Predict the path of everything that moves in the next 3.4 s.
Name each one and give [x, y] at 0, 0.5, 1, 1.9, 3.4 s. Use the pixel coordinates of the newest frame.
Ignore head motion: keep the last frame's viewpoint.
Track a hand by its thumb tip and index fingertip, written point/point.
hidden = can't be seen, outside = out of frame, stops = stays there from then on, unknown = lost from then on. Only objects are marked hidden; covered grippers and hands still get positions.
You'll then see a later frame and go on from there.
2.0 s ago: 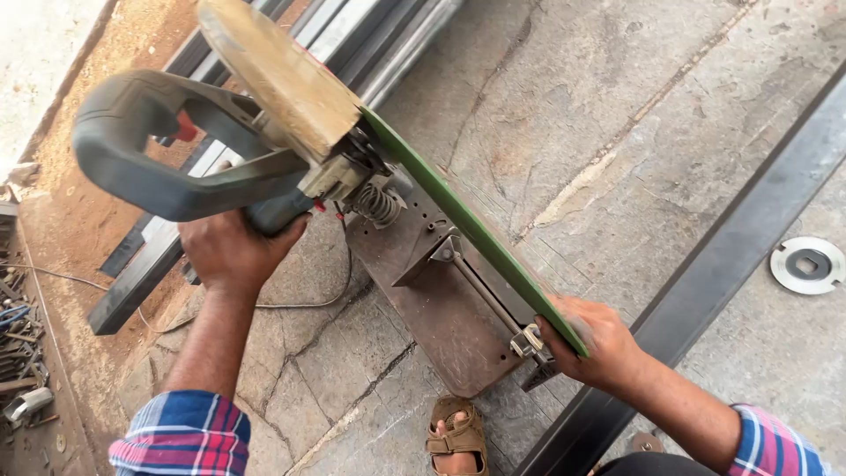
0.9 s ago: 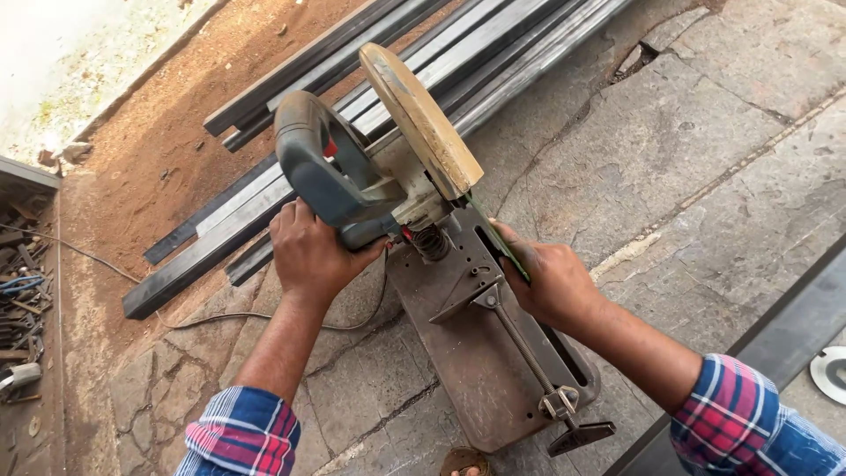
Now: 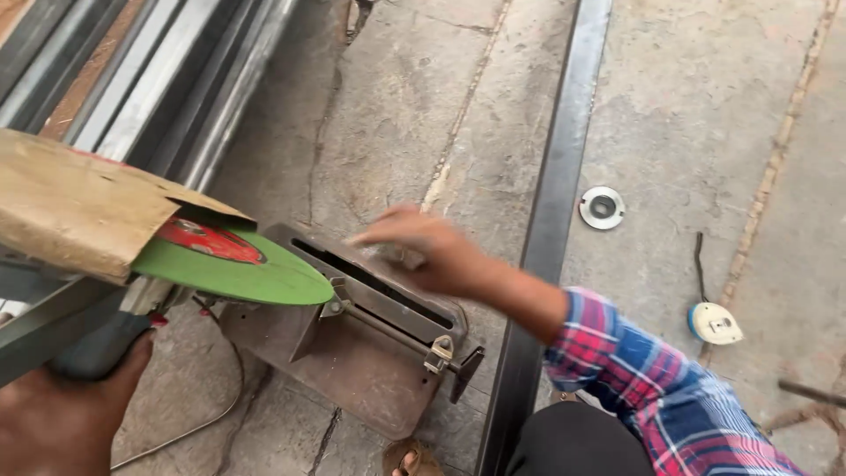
round metal flange: [601, 208] [597, 200] [608, 192] [343, 234] [249, 271]
chop saw: [198, 291] [210, 299] [217, 307] [228, 322] [237, 329]
left hand: [143, 352]/[73, 345] [173, 336]/[71, 331] [198, 336]/[102, 323] [213, 348]/[98, 335] [214, 357]/[98, 342]
right hand: [390, 259]/[365, 236] [582, 225]/[620, 190] [605, 190]/[581, 200] [351, 236]/[332, 228] [267, 273]/[232, 249]

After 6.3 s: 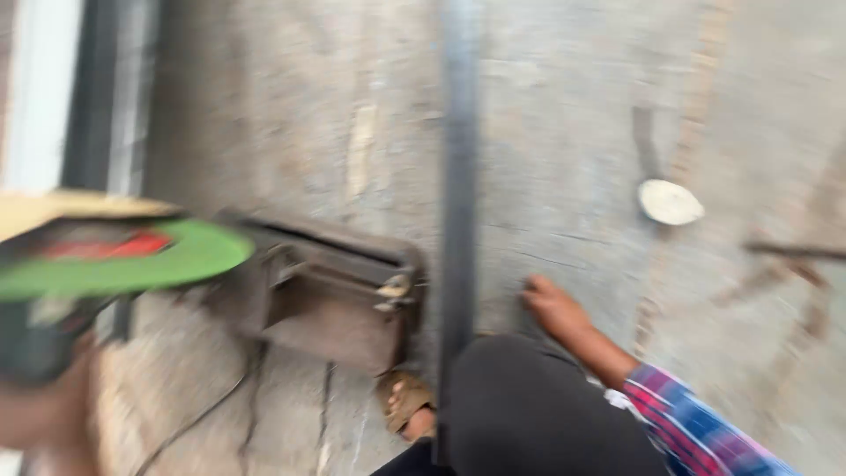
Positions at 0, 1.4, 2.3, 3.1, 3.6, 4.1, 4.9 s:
right hand: [533, 303]/[528, 292] [180, 259]/[150, 259] [165, 268]/[170, 262] [151, 272]/[163, 263] [185, 273]/[196, 269] [183, 264]/[186, 257] [173, 265]/[183, 262]

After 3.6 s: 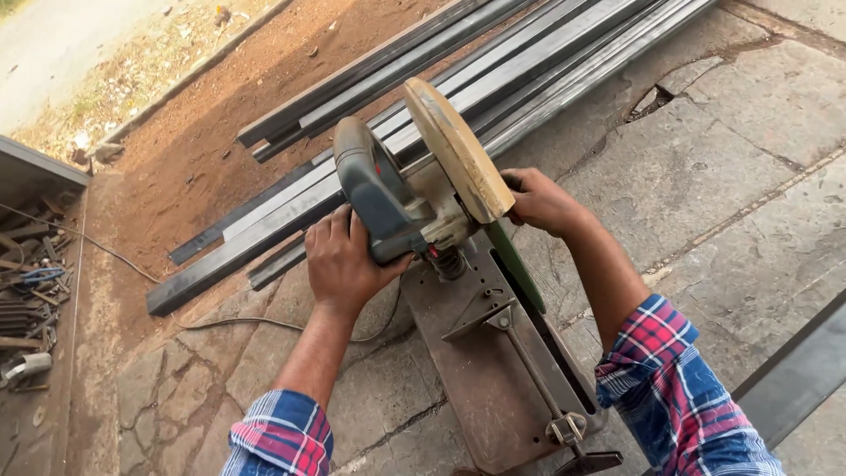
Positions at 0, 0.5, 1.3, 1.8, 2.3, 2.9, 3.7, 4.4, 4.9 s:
chop saw: [449, 251] [449, 250] [455, 242] [463, 242] [463, 240] [466, 243] [473, 236] [466, 240] [472, 244]
left hand: [412, 250]/[358, 205] [413, 247]/[358, 201] [416, 244]/[363, 199] [416, 247]/[374, 203] [417, 245]/[375, 194] [416, 242]/[376, 195] [439, 261]/[425, 229] [449, 249]/[446, 241] [431, 199]/[421, 200]
right hand: [489, 194]/[486, 196] [493, 187]/[491, 183] [491, 182]/[486, 184] [492, 177]/[489, 179] [483, 185]/[481, 186] [493, 185]/[486, 181] [491, 179]/[482, 174] [494, 175]/[486, 168] [498, 173]/[491, 167]

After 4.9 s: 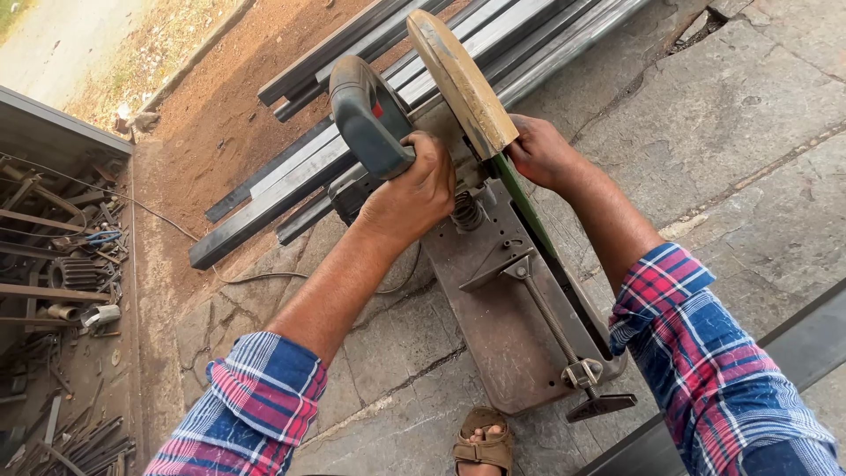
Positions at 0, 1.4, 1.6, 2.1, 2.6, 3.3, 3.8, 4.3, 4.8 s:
black hex key: hidden outside [809, 379] [545, 150] [539, 147] [540, 151] [551, 147] hidden hidden
chop saw: [463, 205] [522, 214] [515, 217] [511, 214] [505, 215] [511, 214] [503, 214] [493, 226] [489, 226]
left hand: [418, 159]/[408, 160] [487, 174]/[486, 147] [476, 179]/[472, 160] [480, 181]/[468, 170] [477, 174]/[462, 170] [481, 181]/[479, 154] [469, 181]/[458, 163] [464, 182]/[453, 165] [456, 167]/[456, 159]
right hand: [498, 130]/[494, 125] outside [793, 390]/[779, 373] [547, 156]/[544, 144] [546, 149]/[533, 140] [539, 154]/[539, 158] [555, 144]/[553, 174] [572, 143]/[561, 156] [566, 159]/[559, 165]

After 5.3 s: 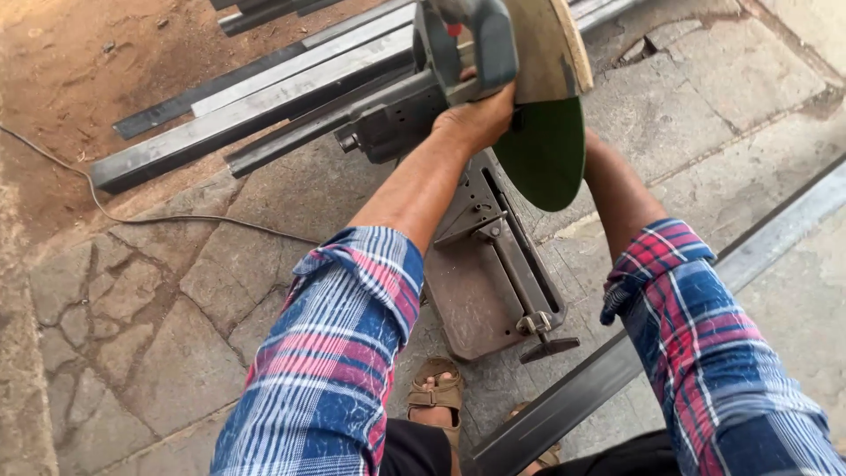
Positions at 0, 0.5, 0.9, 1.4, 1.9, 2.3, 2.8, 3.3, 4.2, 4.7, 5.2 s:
black hex key: hidden hidden hidden hidden [498, 310] [478, 335] [458, 336] [458, 220] [440, 204] [465, 202] [473, 197]
chop saw: [469, 159] [460, 154] [450, 138] [461, 144] [424, 143] stops
left hand: [471, 98]/[458, 87] [483, 77]/[464, 69] [482, 75]/[465, 64] [485, 74]/[470, 70] [474, 171]/[478, 150] [392, 324]/[386, 307] [431, 360]/[430, 347] [446, 237]/[443, 226] [482, 203]/[479, 203] [474, 235]/[441, 204] [479, 198]/[474, 195]
right hand: [545, 108]/[529, 104] [542, 119]/[528, 114] [542, 125]/[533, 121] [575, 142]/[569, 136] [503, 295]/[506, 296] [484, 328]/[496, 325] [477, 318]/[482, 321] [519, 304]/[526, 294] [540, 322]/[552, 316] [540, 318]/[554, 313] [535, 314]/[548, 310]

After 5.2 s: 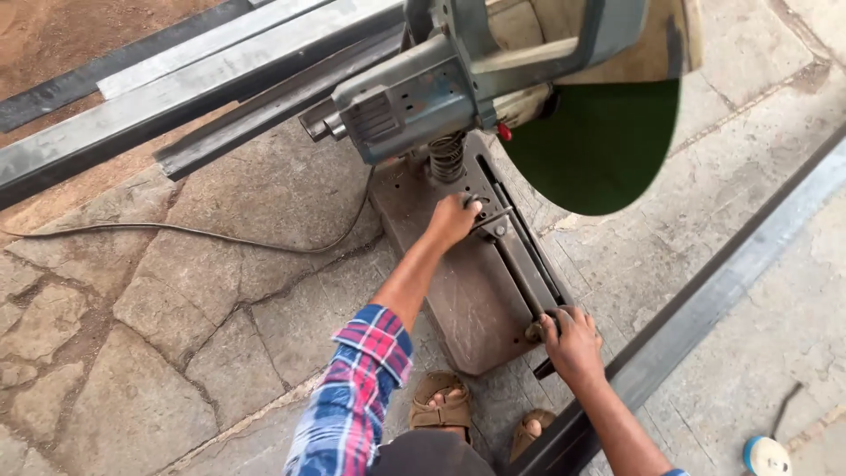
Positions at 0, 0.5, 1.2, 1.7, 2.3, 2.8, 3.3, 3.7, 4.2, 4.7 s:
black hex key: [473, 200] [442, 211] [467, 219] [485, 225] [479, 223] [471, 222] [463, 221] [427, 220] [430, 255] [365, 307]
chop saw: [463, 152] [463, 152] [463, 152] [463, 152] [463, 152] [463, 152] [448, 163] [443, 160] [449, 155] [465, 154]
left hand: [481, 201]/[472, 196] [485, 212]/[487, 206] [495, 217]/[493, 208] [489, 241]/[467, 241] [482, 244]/[464, 232] [476, 228]/[462, 225] [458, 223]/[454, 220] [432, 224]/[429, 224] [430, 267]/[429, 265] [364, 319]/[351, 312]
right hand: [545, 320]/[554, 314] [550, 325]/[557, 317] [554, 324]/[562, 315] [551, 326]/[558, 320] [539, 332]/[560, 321] [550, 334]/[574, 303] [571, 382]/[578, 360] [571, 372]/[578, 357] [572, 370]/[577, 359] [546, 371]/[565, 359]

